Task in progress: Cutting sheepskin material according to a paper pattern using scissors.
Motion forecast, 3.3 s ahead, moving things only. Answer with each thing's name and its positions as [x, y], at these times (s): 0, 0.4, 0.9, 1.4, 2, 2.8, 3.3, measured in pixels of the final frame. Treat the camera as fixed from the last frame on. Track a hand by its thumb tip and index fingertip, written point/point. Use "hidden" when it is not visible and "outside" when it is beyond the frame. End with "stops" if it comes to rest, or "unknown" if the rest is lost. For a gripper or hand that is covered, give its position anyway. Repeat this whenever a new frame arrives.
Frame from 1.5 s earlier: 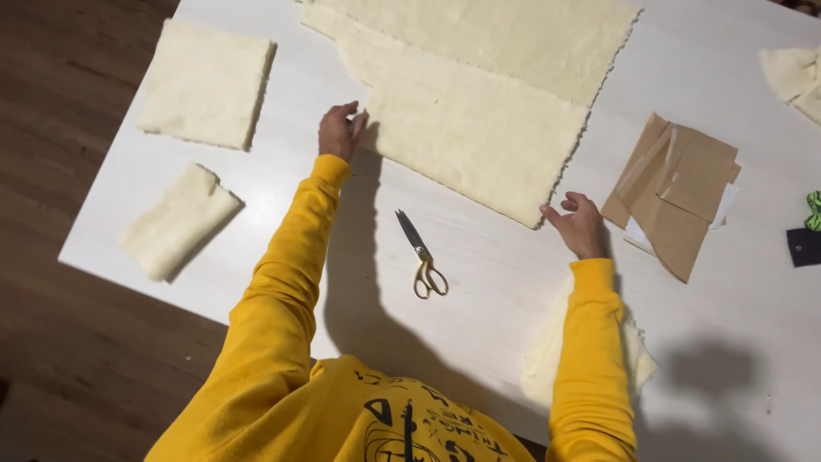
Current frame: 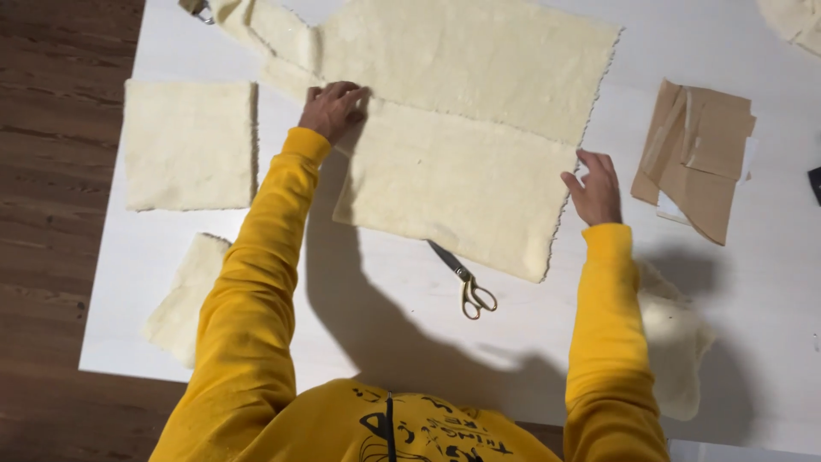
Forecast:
large cream sheepskin sheet: [459, 128] [465, 124] [469, 110] [463, 107] [473, 98] stops
left hand: [362, 111]/[367, 88] [354, 111]/[348, 97] [380, 15]/[371, 3] [379, 19]/outside [568, 162]/[589, 111] [566, 119]/[575, 70] [444, 180]/[438, 137]
right hand: [562, 175]/[577, 154] [566, 173]/[576, 166] [591, 102]/[596, 95] [597, 92]/[615, 83] [553, 199]/[564, 210] [533, 182]/[570, 156] [514, 218]/[542, 192]

